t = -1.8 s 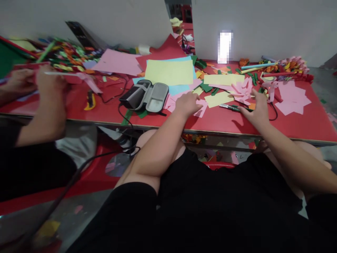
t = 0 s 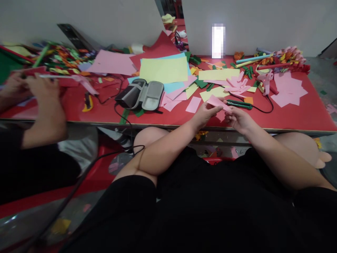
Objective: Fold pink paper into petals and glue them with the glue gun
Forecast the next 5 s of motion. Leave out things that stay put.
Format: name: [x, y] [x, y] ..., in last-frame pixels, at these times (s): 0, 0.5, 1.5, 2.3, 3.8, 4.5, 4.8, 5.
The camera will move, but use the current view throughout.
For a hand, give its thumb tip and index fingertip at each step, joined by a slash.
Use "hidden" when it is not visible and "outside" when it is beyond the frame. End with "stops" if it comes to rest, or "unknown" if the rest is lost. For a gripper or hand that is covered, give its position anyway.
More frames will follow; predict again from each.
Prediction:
small pink paper piece: [219, 105] [216, 105] [224, 105] [225, 107] [224, 115] [223, 108] [221, 111] [222, 111]
left hand: [226, 106]/[224, 101] [226, 104]/[221, 103] [224, 102]/[223, 106] [227, 107]/[224, 108] [220, 115]/[212, 119] [220, 101]/[220, 106] [221, 105]/[221, 106] [222, 106]/[222, 106]
right hand: [225, 110]/[228, 110] [219, 111]/[224, 110] [227, 106]/[231, 106] [224, 108]/[229, 107] [226, 116]/[232, 118] [228, 113]/[229, 114] [220, 114]/[226, 112] [219, 115]/[225, 111]

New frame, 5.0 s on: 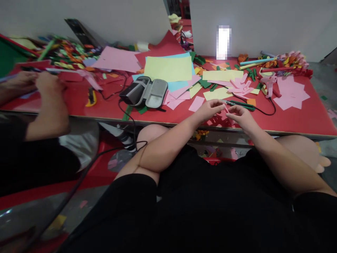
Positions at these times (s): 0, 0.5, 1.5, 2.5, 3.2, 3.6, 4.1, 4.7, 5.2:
small pink paper piece: [225, 111] [227, 120] [226, 126] stops
left hand: [226, 106]/[226, 106] [222, 114]/[223, 114] [217, 130]/[224, 125] stops
right hand: [223, 115]/[228, 112] [222, 112]/[228, 114] [228, 119]/[226, 121] [229, 119]/[226, 121] [227, 120]/[225, 121] [229, 120]/[226, 120] stops

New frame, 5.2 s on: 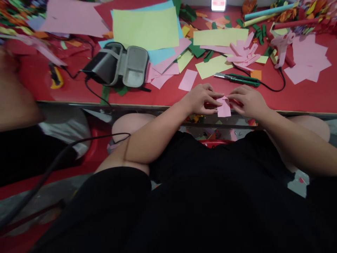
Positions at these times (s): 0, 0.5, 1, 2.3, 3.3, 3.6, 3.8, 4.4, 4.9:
small pink paper piece: [224, 108] [221, 105] [219, 107] [220, 108] [221, 105] [217, 101] [221, 100] [221, 100] [216, 100]
left hand: [216, 111]/[221, 107] [217, 93]/[217, 90] [218, 97]/[218, 97] [217, 102]/[219, 105] [216, 98]/[215, 101] [214, 98]/[209, 101] [216, 98]/[210, 98] [224, 91]/[219, 95] [216, 91]/[214, 94]
right hand: [229, 103]/[224, 100] [223, 105]/[219, 103] [221, 105]/[219, 102] [222, 106]/[218, 95] [223, 104]/[220, 97] [220, 113]/[214, 106] [230, 104]/[221, 106] [226, 97]/[224, 92] [221, 104]/[216, 105]

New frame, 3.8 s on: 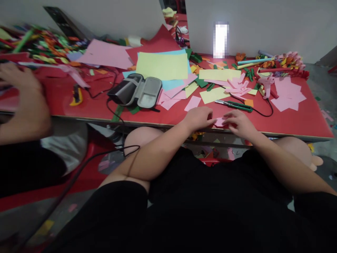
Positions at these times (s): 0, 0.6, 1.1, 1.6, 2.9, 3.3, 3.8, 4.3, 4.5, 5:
left hand: [216, 119]/[210, 119] [223, 114]/[218, 117] [216, 114]/[214, 115] [217, 116]/[216, 118] [217, 114]/[215, 118] [214, 116]/[215, 116] [218, 117]/[216, 116] [218, 115]/[217, 113] [219, 111]/[221, 110] [226, 112]/[223, 116]
right hand: [228, 125]/[220, 126] [224, 119]/[223, 115] [220, 125]/[216, 125] [222, 125]/[218, 124] [222, 124]/[216, 121] [223, 125]/[217, 121] [220, 119]/[220, 110] [221, 118]/[222, 108] [222, 116]/[226, 106] [224, 111]/[228, 111]

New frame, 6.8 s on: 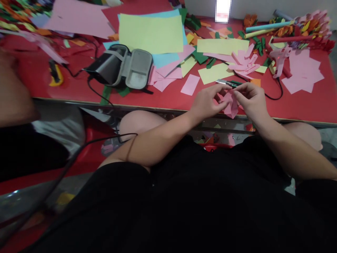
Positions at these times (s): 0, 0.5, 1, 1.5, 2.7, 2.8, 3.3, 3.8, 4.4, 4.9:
small pink paper piece: [230, 105] [226, 108] [224, 109] [227, 108] [225, 110] [225, 110] [227, 111] [227, 111] [229, 108] [227, 108]
left hand: [229, 101]/[232, 90] [230, 91]/[224, 95] [228, 95]/[223, 97] [236, 93]/[227, 97] [235, 101]/[226, 99] [235, 101]/[225, 100] [236, 102]/[226, 101] [237, 103]/[227, 103] [238, 98]/[230, 101] [236, 97]/[228, 101]
right hand: [228, 91]/[234, 93] [226, 95]/[234, 96] [224, 98]/[231, 99] [227, 96]/[233, 97] [225, 98]/[231, 99] [225, 98]/[231, 99] [223, 98]/[229, 98] [224, 99]/[230, 98] [229, 92]/[231, 96] [226, 97]/[230, 96]

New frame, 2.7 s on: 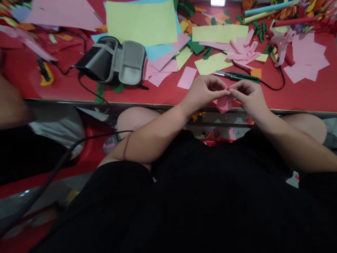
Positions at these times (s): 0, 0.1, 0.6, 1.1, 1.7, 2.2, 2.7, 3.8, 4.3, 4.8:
left hand: [234, 93]/[224, 92] [235, 93]/[224, 92] [235, 94]/[225, 94] [236, 94]/[226, 95] [237, 89]/[229, 93] [235, 89]/[227, 93] [233, 92]/[227, 93] [230, 91]/[227, 94] [231, 86]/[228, 92] [231, 81]/[226, 91]
right hand: [224, 90]/[231, 91] [224, 90]/[230, 91] [222, 90]/[228, 90] [223, 91]/[229, 90] [228, 83]/[230, 88] [225, 89]/[229, 88] [226, 91]/[228, 89] [225, 89]/[230, 89] [227, 88]/[232, 89] [226, 92]/[227, 93]

